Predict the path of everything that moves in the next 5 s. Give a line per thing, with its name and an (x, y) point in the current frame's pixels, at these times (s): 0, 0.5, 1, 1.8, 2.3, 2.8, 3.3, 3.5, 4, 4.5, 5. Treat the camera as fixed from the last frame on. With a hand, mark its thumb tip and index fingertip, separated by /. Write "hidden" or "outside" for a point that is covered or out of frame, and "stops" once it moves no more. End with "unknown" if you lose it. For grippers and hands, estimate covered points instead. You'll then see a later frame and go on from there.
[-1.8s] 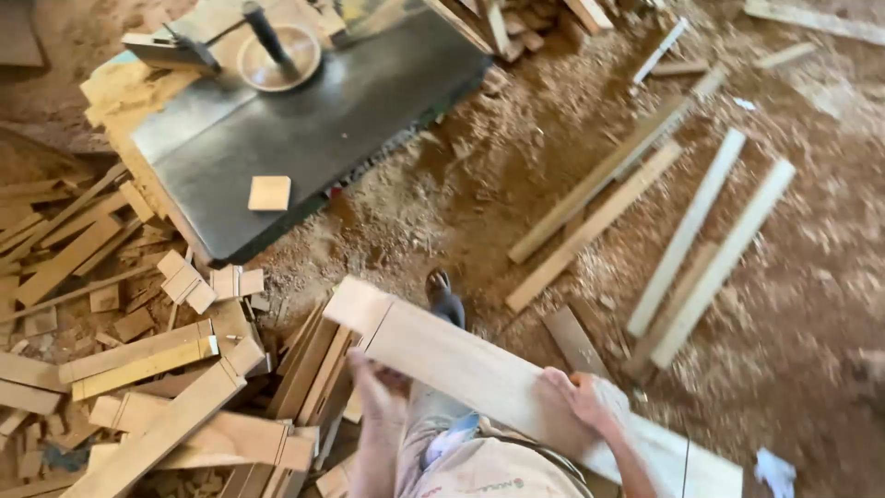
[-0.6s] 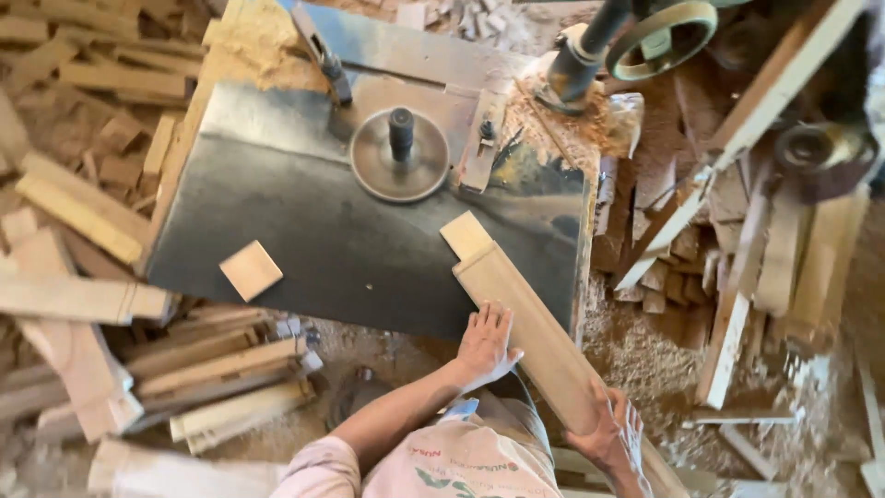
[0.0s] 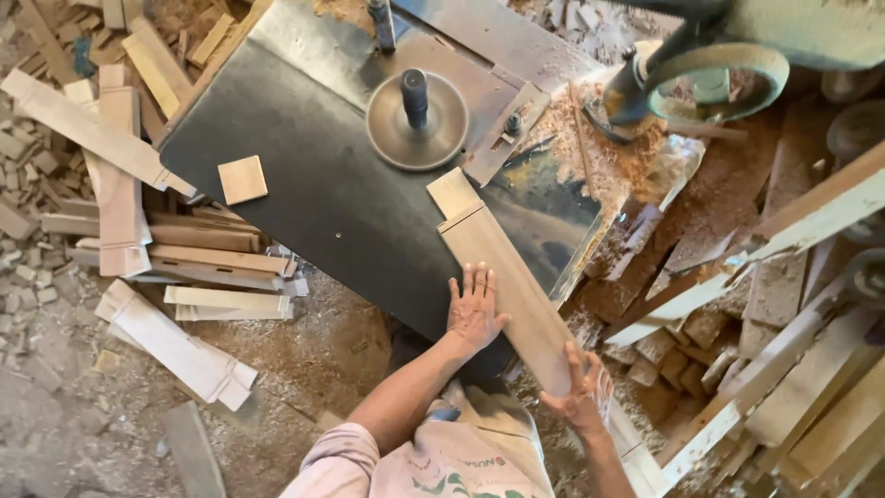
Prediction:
pale wooden board with tenoned ends: (534, 325) (534, 315) (524, 306) (509, 300) (496, 298) (492, 298) (495, 338) (496, 351) (528, 377) (533, 344) (516, 323)
left hand: (507, 317)/(492, 271) (506, 305)/(488, 260) (496, 295)/(479, 250) (473, 287)/(462, 240) (465, 278)/(455, 232) (461, 279)/(450, 234) (459, 321)/(433, 280) (483, 326)/(433, 320) (516, 356)/(518, 345) (489, 302)/(478, 319) (472, 276)/(461, 292)
right hand: (536, 394)/(568, 344) (536, 381)/(566, 333) (527, 371)/(556, 323) (499, 362)/(533, 315) (486, 357)/(522, 311) (488, 361)/(519, 312) (522, 389)/(549, 356) (544, 417)/(562, 404) (576, 482)/(581, 413) (549, 442)/(581, 395) (532, 421)/(559, 373)

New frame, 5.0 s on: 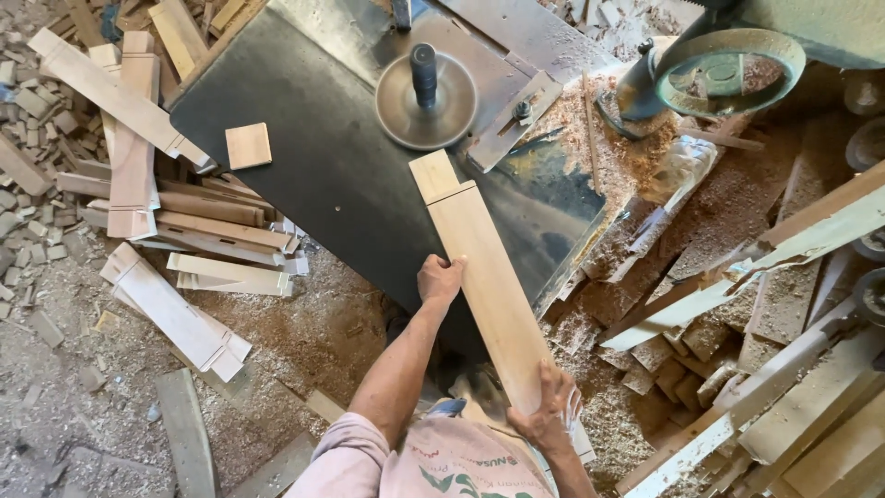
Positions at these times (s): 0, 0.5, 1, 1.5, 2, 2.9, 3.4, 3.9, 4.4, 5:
pale wooden board with tenoned ends: (501, 307) (487, 288) (475, 273) (466, 267) (481, 336) (530, 343) (519, 329) (508, 309) (501, 299) (493, 284)
left hand: (461, 257)/(448, 272) (452, 242)/(439, 256) (444, 228)/(431, 242) (435, 220)/(421, 234) (444, 284)/(421, 288) (483, 289)/(468, 297) (475, 266)/(459, 277) (468, 253)/(453, 264) (464, 243)/(448, 253) (456, 228)/(441, 239)
right hand: (508, 407)/(540, 361) (494, 389)/(527, 346) (474, 377)/(513, 335) (461, 368)/(501, 328) (514, 418)/(538, 385) (536, 446)/(577, 402) (528, 423)/(565, 383) (519, 407)/(559, 372) (512, 395)/(549, 357) (504, 382)/(541, 342)

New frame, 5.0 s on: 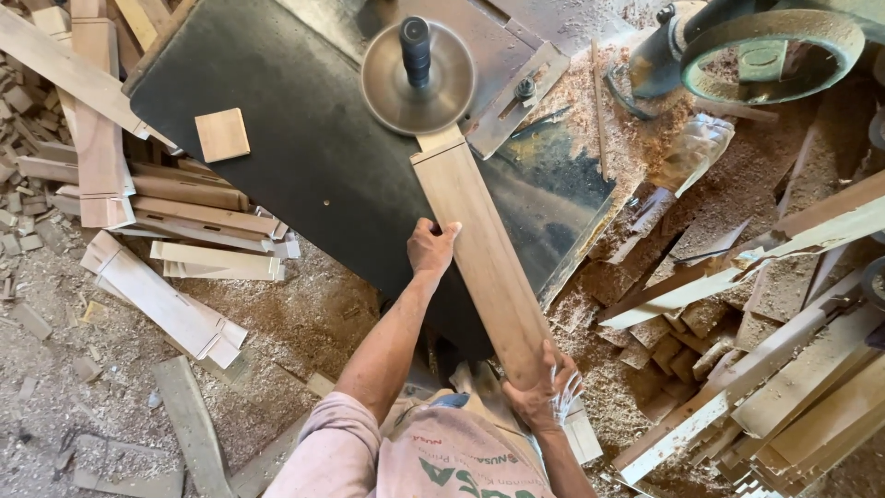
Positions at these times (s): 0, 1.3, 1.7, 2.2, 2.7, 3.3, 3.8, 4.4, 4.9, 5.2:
pale wooden board with tenoned ends: (495, 284) (487, 322) (551, 341) (738, 351) (506, 351) (547, 368) (532, 341) (524, 326) (516, 315) (511, 305)
left hand: (455, 224)/(439, 235) (417, 285)/(380, 282) (550, 361)/(565, 314) (699, 417)/(678, 349) (439, 309)/(477, 317) (458, 305)/(464, 315) (482, 273)/(464, 287) (478, 258)/(460, 271) (472, 246)/(452, 258) (467, 237)/(448, 249)
right hand: (507, 383)/(546, 344) (520, 406)/(544, 353) (608, 399)/(635, 384) (630, 431)/(658, 401) (567, 451)/(569, 408) (563, 465)/(606, 419) (531, 438)/(575, 390) (525, 418)/(569, 378) (520, 406)/(560, 368) (517, 400)/(558, 358)

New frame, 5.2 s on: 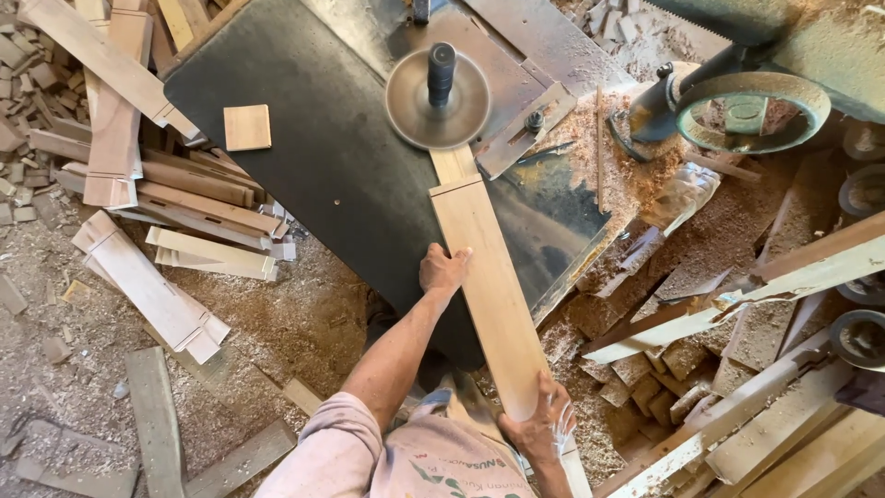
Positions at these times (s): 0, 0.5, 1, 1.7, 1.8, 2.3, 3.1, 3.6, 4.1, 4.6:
pale wooden board with tenoned ends: (502, 318) (496, 303) (509, 344) (499, 318) (497, 315) (490, 300) (480, 282) (473, 291) (462, 342) (461, 344)
left hand: (467, 249)/(447, 259) (462, 235)/(442, 247) (473, 275)/(456, 285) (464, 253)/(444, 263) (463, 250)/(444, 261) (459, 236)/(437, 245) (453, 218)/(432, 230) (439, 227)/(421, 241) (404, 284)/(389, 299) (396, 292)/(384, 288)
right hand: (499, 414)/(543, 375) (489, 397)/(535, 360) (507, 443)/(550, 399) (493, 418)/(539, 379) (490, 416)/(535, 379) (482, 400)/(528, 363) (474, 382)/(517, 347) (473, 388)/(516, 348) (486, 431)/(524, 372) (538, 390)/(568, 379)

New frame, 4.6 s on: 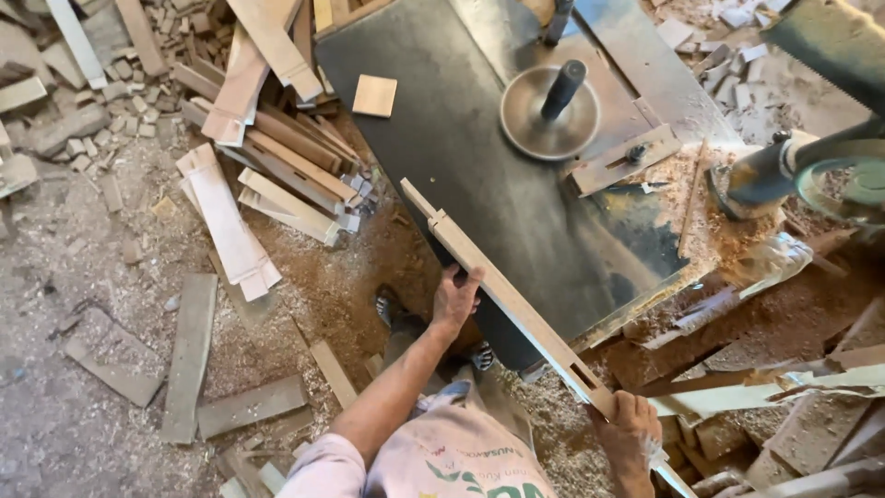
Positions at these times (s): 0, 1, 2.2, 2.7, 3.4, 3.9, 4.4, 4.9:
pale wooden board with tenoned ends: (532, 329) (523, 312) (309, 303) (267, 290) (236, 328) (219, 337) stops
pale tenoned board with edge mortise: (230, 221) (230, 221) (230, 221) (230, 221) (230, 221) (227, 219) (221, 232) (242, 254)
left hand: (479, 268)/(462, 266) (348, 371)/(340, 384) (299, 306)/(275, 315) (209, 279)/(214, 313) (189, 317)/(200, 330) (228, 251)/(201, 261) (204, 237)/(181, 237) (136, 236)/(161, 232)
right hand: (584, 404)/(617, 401) (551, 370)/(574, 384) (296, 265)/(307, 253) (246, 229)/(273, 229) (302, 246)/(313, 243) (290, 248)/(298, 246) (194, 222)/(226, 213) (192, 239)/(199, 235)

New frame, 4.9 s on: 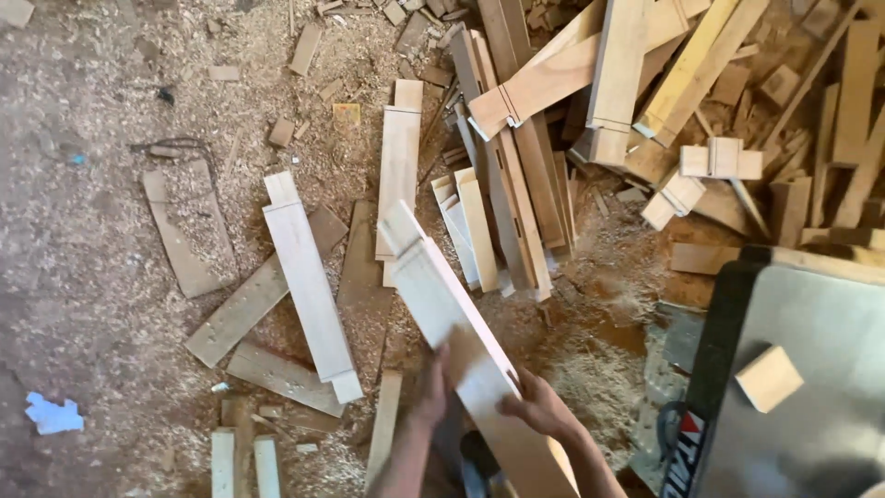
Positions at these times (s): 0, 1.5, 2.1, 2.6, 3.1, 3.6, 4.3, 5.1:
pale tenoned board with edge mortise: (487, 380) (544, 466) (570, 358) (611, 198) outside outside outside outside
left hand: (441, 345)/(449, 327) outside/(536, 488) (342, 335)/(386, 275) (359, 79)/(418, 93) (189, 148)/(217, 166) outside unknown
right hand: (502, 407)/(496, 382) outside (549, 488)/(550, 430) (757, 123)/(742, 37) outside unknown

